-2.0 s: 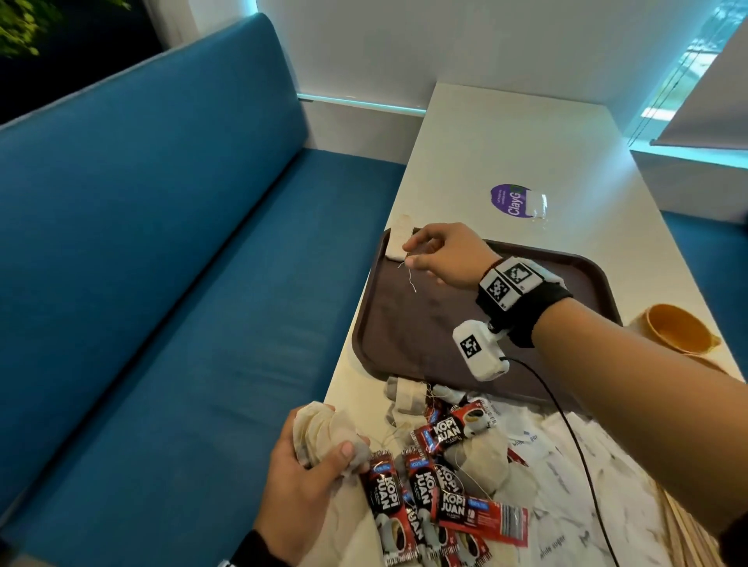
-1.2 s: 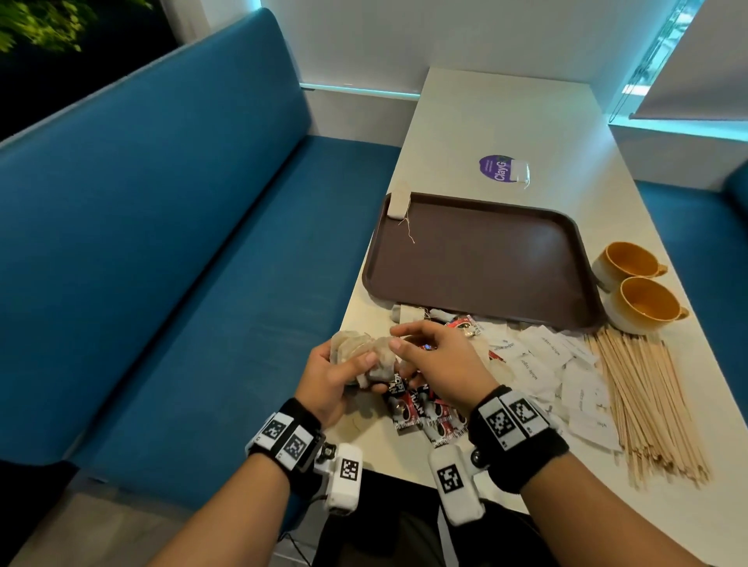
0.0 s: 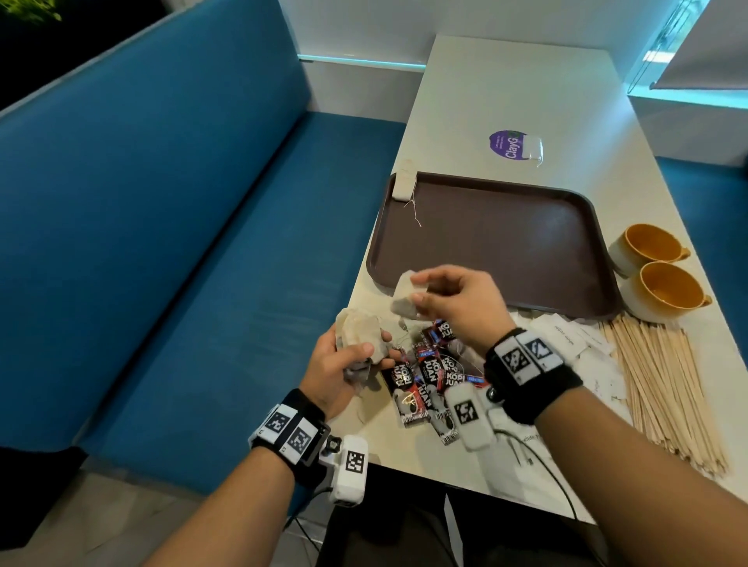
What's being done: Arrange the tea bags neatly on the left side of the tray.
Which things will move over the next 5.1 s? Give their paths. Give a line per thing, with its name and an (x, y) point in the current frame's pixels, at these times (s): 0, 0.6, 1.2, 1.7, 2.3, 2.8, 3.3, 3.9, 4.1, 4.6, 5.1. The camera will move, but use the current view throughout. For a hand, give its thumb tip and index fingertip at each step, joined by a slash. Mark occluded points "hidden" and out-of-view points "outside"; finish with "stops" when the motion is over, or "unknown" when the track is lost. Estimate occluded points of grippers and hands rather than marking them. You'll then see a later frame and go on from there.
white tea bag: (408, 296) (400, 210) (398, 195) (399, 194) (399, 194) (399, 194) (399, 194) (399, 194) hidden hidden hidden
white tea bag: hidden hidden hidden hidden hidden (402, 336) (411, 313) (405, 204) (400, 204) stops
left hand: (375, 343)/(376, 324) (376, 341)/(373, 327) (380, 341)/(378, 327) (377, 341)/(371, 326) (383, 345)/(381, 331) (393, 350)/(384, 329) (376, 331)/(378, 323) stops
right hand: (415, 300)/(414, 285) (407, 213)/(404, 204) (391, 203)/(400, 193) (410, 191)/(414, 184) (397, 337)/(397, 326) (409, 334)/(427, 330) (413, 331)/(413, 314) (410, 218)/(408, 205) (402, 218)/(402, 205) (409, 191)/(411, 193) (412, 190)/(413, 194)

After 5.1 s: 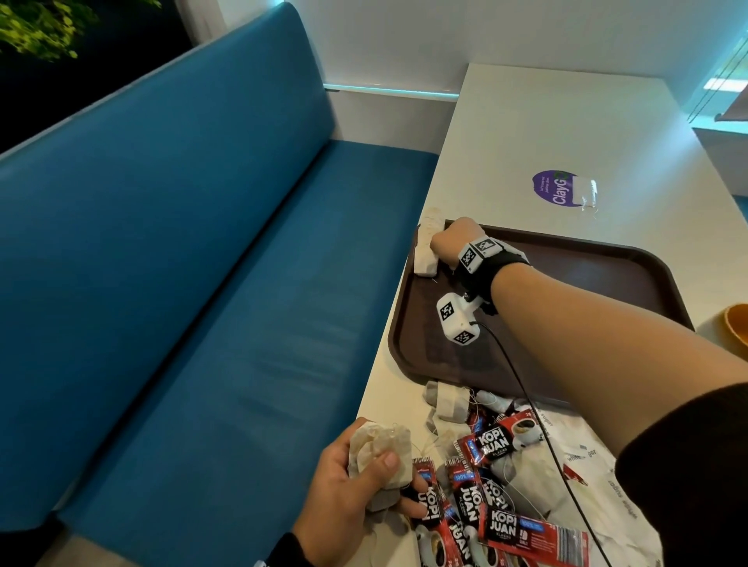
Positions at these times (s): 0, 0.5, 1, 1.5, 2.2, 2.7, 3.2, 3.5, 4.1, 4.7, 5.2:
white tea bag: hidden hidden hidden (423, 454) (447, 284) (425, 271) (426, 278) stops
white tea bag: hidden hidden hidden hidden hidden hidden hidden hidden (428, 494) (420, 482) (441, 292)
left hand: (402, 459)/(398, 452) (394, 472)/(395, 437) (407, 466)/(405, 435) (415, 481)/(411, 444) (385, 483)/(395, 437) (387, 485)/(396, 446) (384, 472)/(390, 437) (397, 472)/(398, 435) (416, 482)/(418, 456) (402, 456)/(410, 441) (382, 454)/(401, 440)
right hand: (445, 244)/(445, 250) (443, 276)/(437, 265) (417, 460)/(420, 449) (446, 469)/(460, 456) (448, 307)/(449, 282) (428, 284)/(424, 271) (437, 285)/(435, 277) (428, 406)/(424, 393) (431, 444)/(428, 437) (432, 463)/(433, 440) (448, 305)/(450, 291)

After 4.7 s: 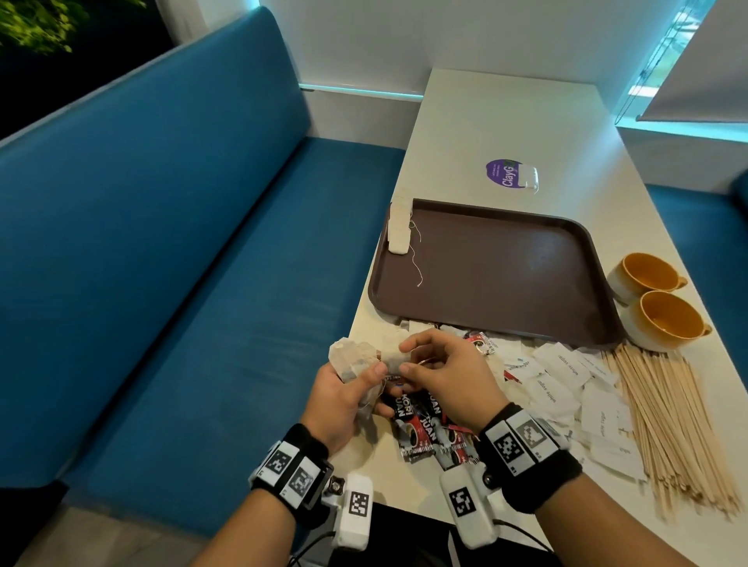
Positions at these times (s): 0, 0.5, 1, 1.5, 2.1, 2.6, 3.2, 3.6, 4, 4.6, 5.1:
bunch of tea bags: (355, 364) (360, 371) (363, 370) (364, 370) (366, 364) (365, 368) (364, 371) stops
white tea bag: (395, 364) (408, 243) (395, 245) (393, 248) (393, 248) (393, 248) (393, 248) hidden hidden hidden hidden
white tea bag: hidden hidden hidden hidden hidden (397, 362) (411, 302) (395, 248) (391, 257) stops
left hand: (382, 362)/(387, 357) (366, 365)/(381, 360) (372, 365)/(380, 351) (372, 365)/(378, 351) (376, 367)/(381, 355) (393, 379)/(381, 356) (382, 360)/(379, 356) stops
right hand: (404, 367)/(405, 350) (415, 260)/(417, 249) (399, 257)/(411, 242) (403, 253)/(405, 249) (383, 356)/(381, 351) (405, 371)/(398, 344) (424, 320)/(421, 303) (403, 261)/(400, 250) (395, 265)/(395, 255) (407, 249)/(409, 252) (408, 266)/(408, 267)

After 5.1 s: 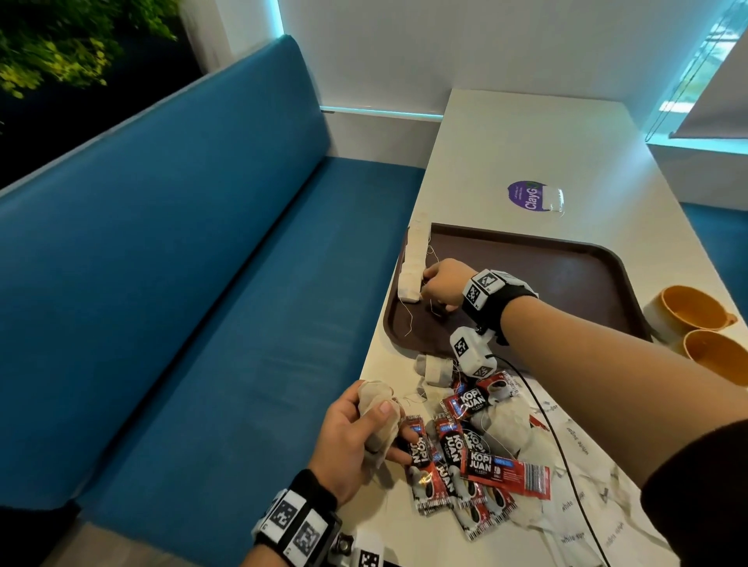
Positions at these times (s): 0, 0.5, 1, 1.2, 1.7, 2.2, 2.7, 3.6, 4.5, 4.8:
white tea bag: hidden hidden hidden hidden (417, 394) (405, 379) (408, 299) stops
left hand: (394, 404)/(392, 399) (385, 435)/(394, 393) (406, 427)/(401, 404) (407, 432)/(400, 402) (406, 419)/(407, 406) (396, 404)/(399, 395) (393, 400)/(395, 397) (393, 421)/(392, 394) (406, 427)/(394, 390) (416, 442)/(406, 403)
right hand: (425, 295)/(425, 295) (420, 339)/(416, 330) (394, 412)/(407, 404) (395, 413)/(407, 417) (424, 382)/(426, 376) (414, 399)/(416, 386) (414, 307)/(415, 300) (405, 306)/(409, 297) (404, 420)/(415, 407) (415, 425)/(421, 416)

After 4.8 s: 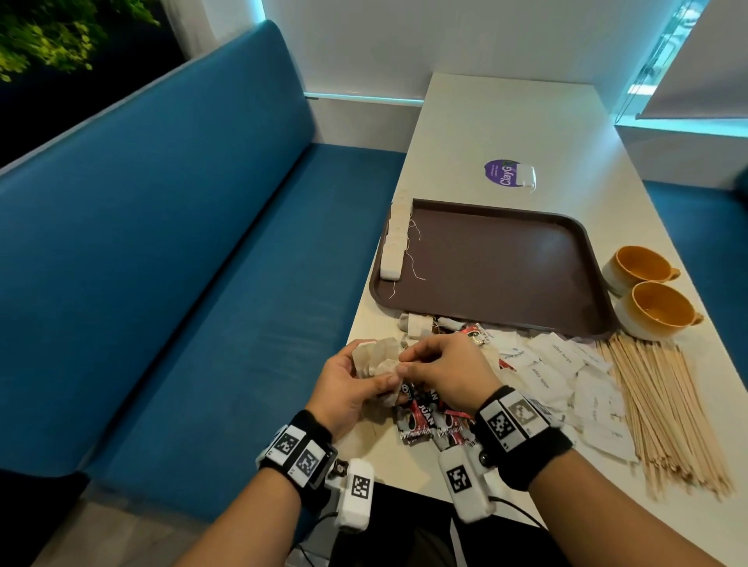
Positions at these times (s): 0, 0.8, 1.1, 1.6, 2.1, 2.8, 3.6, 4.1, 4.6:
bunch of tea bags: (378, 362) (371, 357) (380, 355) (383, 336) (349, 346) (367, 373) (373, 378) (366, 378) (367, 378)
white tea bag: hidden (402, 359) (411, 337) (402, 315) (395, 262) (388, 273) stops
left hand: (399, 382)/(390, 350) (386, 352)/(394, 353) (391, 351)/(403, 345) (405, 338)/(407, 331) (360, 341)/(372, 340) (372, 376)/(382, 366) (382, 378)/(380, 375) (379, 372)/(380, 370) (377, 384)/(380, 375)
right hand: (398, 368)/(404, 361) (411, 354)/(419, 357) (423, 328)/(424, 331) (412, 333)/(420, 329) (397, 275)/(405, 267) (392, 274)/(394, 272) (397, 361)/(398, 359) (389, 379)/(386, 362) (425, 303)/(424, 292)

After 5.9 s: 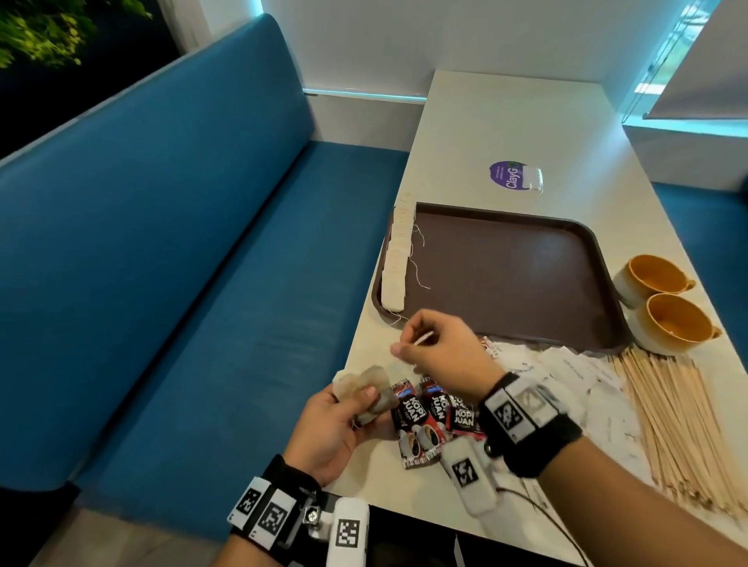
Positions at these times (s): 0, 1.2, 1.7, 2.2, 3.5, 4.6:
white tea bag: hidden (409, 379) (437, 236) hidden (428, 210) (428, 210)
white tea bag: hidden hidden hidden hidden (384, 395) (461, 334)
right hand: (394, 348)/(405, 346) (418, 365)/(417, 368) (444, 231)/(446, 233) unknown

